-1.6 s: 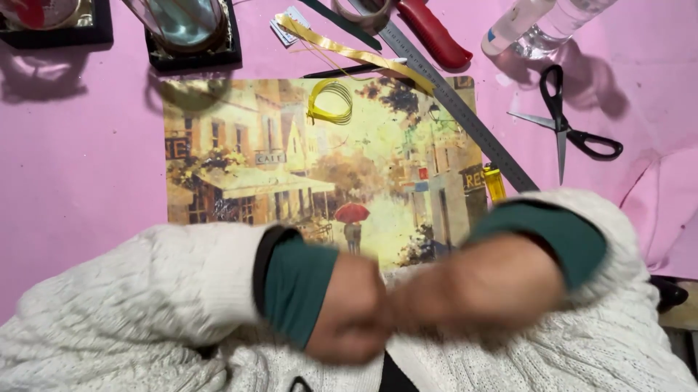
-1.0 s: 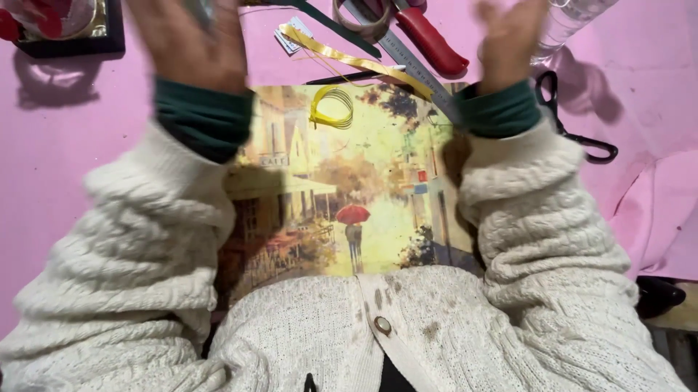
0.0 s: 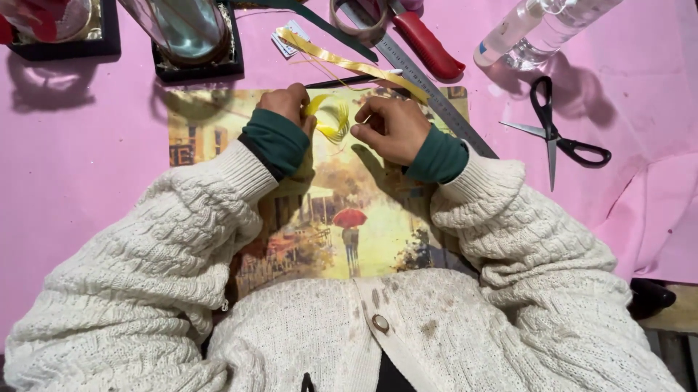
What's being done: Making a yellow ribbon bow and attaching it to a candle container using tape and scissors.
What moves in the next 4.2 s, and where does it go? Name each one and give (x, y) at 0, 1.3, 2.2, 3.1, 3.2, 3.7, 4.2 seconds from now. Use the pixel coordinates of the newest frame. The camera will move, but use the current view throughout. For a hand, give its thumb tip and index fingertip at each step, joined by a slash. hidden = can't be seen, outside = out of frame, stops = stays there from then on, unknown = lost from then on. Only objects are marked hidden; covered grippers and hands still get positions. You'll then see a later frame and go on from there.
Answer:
looped yellow ribbon bow: (327, 117) (355, 117) (351, 123) (360, 123) (360, 121) (356, 122) (356, 126)
left hand: (312, 116)/(302, 104) (353, 140)/(346, 118) (342, 116)/(339, 109) (351, 130)/(347, 127) (348, 127)/(346, 125) stops
right hand: (357, 129)/(362, 122) (364, 126)/(364, 101) (358, 124)/(361, 114) (359, 135)/(361, 113) (363, 136)/(365, 113) (359, 137)/(364, 120) (354, 133)/(359, 113)

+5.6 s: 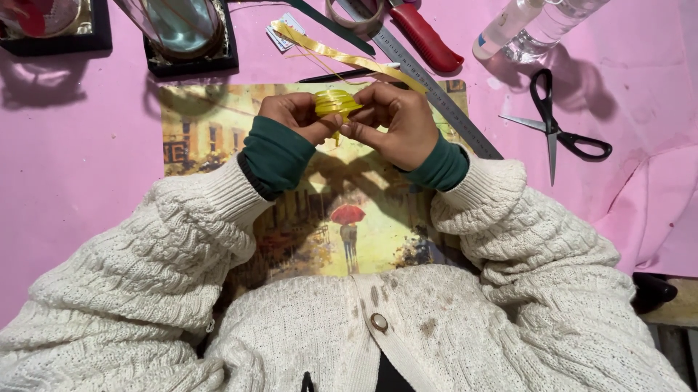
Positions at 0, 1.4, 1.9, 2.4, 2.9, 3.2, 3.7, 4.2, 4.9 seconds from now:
looped yellow ribbon bow: (337, 105) (338, 99) (343, 98) (350, 98) (353, 96) (354, 91) (353, 88) (356, 87) (352, 93)
left hand: (343, 114)/(337, 109) (335, 118)/(338, 110) (342, 116)/(334, 111) (341, 117)/(333, 109) (342, 111)/(339, 111) (338, 109)/(339, 108) (333, 106)/(338, 105) (329, 108)/(334, 115) (345, 113)/(338, 108)
right hand: (342, 127)/(349, 101) (347, 125)/(360, 103) (343, 122)/(346, 107) (349, 115)/(353, 107) (352, 112)/(356, 101) (351, 108)/(355, 99) (353, 105)/(358, 99) (356, 104)/(361, 97) (353, 109)/(358, 104)

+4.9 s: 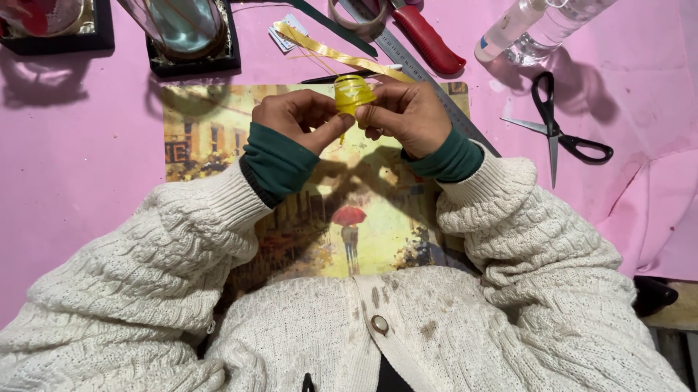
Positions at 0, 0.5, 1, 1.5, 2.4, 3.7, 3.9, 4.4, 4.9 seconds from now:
looped yellow ribbon bow: (352, 95) (349, 102) (348, 105) (325, 82) (310, 123) (329, 188) (322, 190) (337, 204) (331, 198)
roll of clear tape: (358, 14) (358, 14) (358, 14) (357, 6) (378, 91) (362, 140) (355, 150) (352, 145) (357, 155)
left hand: (346, 114)/(339, 110) (345, 118)/(340, 114) (343, 117)/(340, 115) (326, 104)/(325, 88) (314, 131)/(325, 111) (330, 198)/(342, 178) (323, 200)/(337, 181) (340, 198)/(347, 186) (335, 205)/(346, 186)
right hand: (353, 111)/(358, 106) (350, 119)/(357, 112) (351, 122)/(354, 113) (399, 56)/(380, 50) (412, 125)/(401, 114) (393, 164)/(374, 127) (384, 179)/(371, 131) (381, 165)/(379, 150) (379, 187)/(397, 165)

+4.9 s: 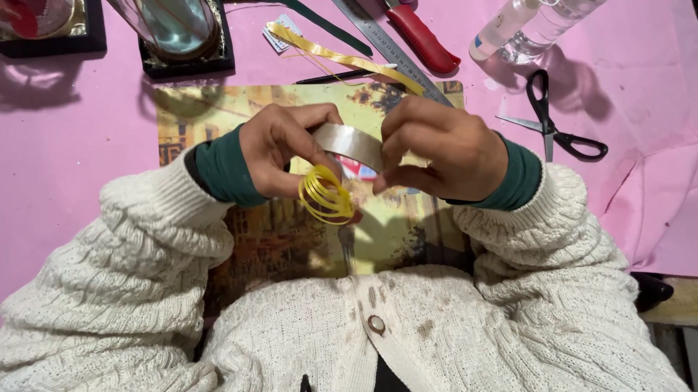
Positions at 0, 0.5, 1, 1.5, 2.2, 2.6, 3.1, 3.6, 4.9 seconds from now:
looped yellow ribbon bow: (326, 195) (341, 205) (354, 221) (343, 213) (334, 210) (336, 210) (333, 212) (332, 210) (328, 199)
left hand: (330, 202)/(341, 182) (340, 204)/(350, 189) (336, 207)/(356, 202) (338, 203)/(348, 193) (332, 207)/(344, 192) (334, 204)/(346, 192) (331, 206)/(343, 196) (328, 204)/(342, 196) (326, 197)/(340, 188)
right hand: (375, 183)/(392, 162) (384, 165)/(385, 103) (376, 161)/(378, 147) (394, 143)/(405, 137) (375, 166)/(370, 129) (378, 165)/(377, 145) (381, 150)/(371, 139) (385, 149)/(370, 134) (375, 143)/(380, 136)

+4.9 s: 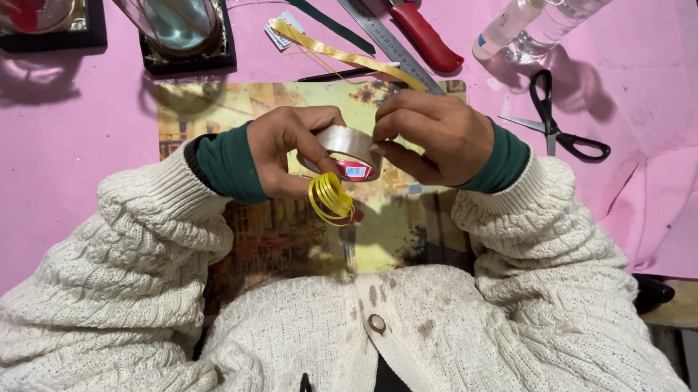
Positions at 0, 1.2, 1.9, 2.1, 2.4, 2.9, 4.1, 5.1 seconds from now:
looped yellow ribbon bow: (330, 198) (327, 180) (311, 116) (343, 163) (360, 172) (344, 150) (310, 101) (313, 104)
roll of clear tape: (342, 154) (355, 153) (363, 142) (368, 145) (363, 141) (351, 155) (321, 157) (318, 158)
black-handled scissors: (551, 128) (551, 128) (551, 128) (551, 128) (551, 128) (551, 128) (563, 122) (451, 212)
left hand: (329, 197)/(343, 187) (329, 187)/(347, 173) (314, 139)/(324, 121) (340, 171)/(339, 157) (345, 170)/(355, 157) (336, 166)/(347, 145) (295, 131)/(322, 110) (302, 132)/(322, 109)
right hand: (378, 143)/(384, 137) (367, 130)/(370, 127) (379, 101)/(385, 106) (371, 111)/(379, 112) (366, 119)/(375, 117) (376, 110)/(396, 86) (588, 143)/(571, 148) (457, 233)/(427, 219)

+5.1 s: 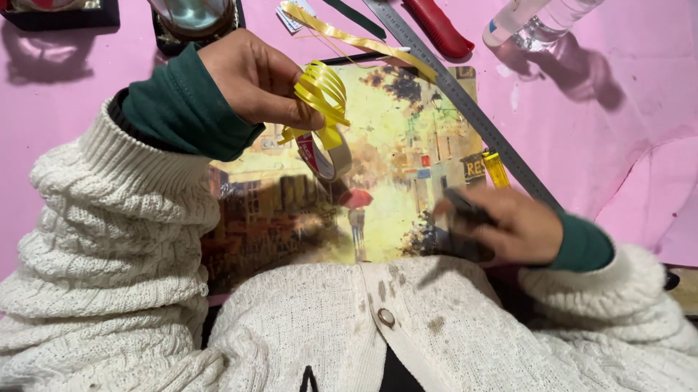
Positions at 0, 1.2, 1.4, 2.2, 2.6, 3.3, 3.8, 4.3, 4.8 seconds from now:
looped yellow ribbon bow: (321, 98) (320, 94) (322, 94) (321, 95) (316, 92) (310, 82) (325, 90) (299, 74) (284, 63)
roll of clear tape: (325, 154) (323, 157) (324, 156) (327, 157) (325, 157) (330, 139) (337, 148) (350, 147) (366, 187)
black-handled scissors: (462, 211) (394, 107) (391, 111) (393, 119) (389, 127) (416, 91) (400, 97) (427, 85) (354, 87)
left hand: (308, 126)/(330, 104) (306, 123)/(328, 103) (307, 122)/(331, 103) (310, 121)/(329, 103) (305, 119)/(326, 102) (308, 108)/(320, 99) (323, 113)/(333, 104) (309, 103)/(318, 94) (294, 93)/(306, 79)
right hand: (469, 234)/(438, 219) (419, 143)/(402, 94) (420, 133)/(402, 92) (420, 144)/(409, 102) (415, 158)/(405, 112) (397, 114)/(396, 104) (360, 136)/(389, 96) (369, 139)/(392, 101) (353, 143)/(351, 110)

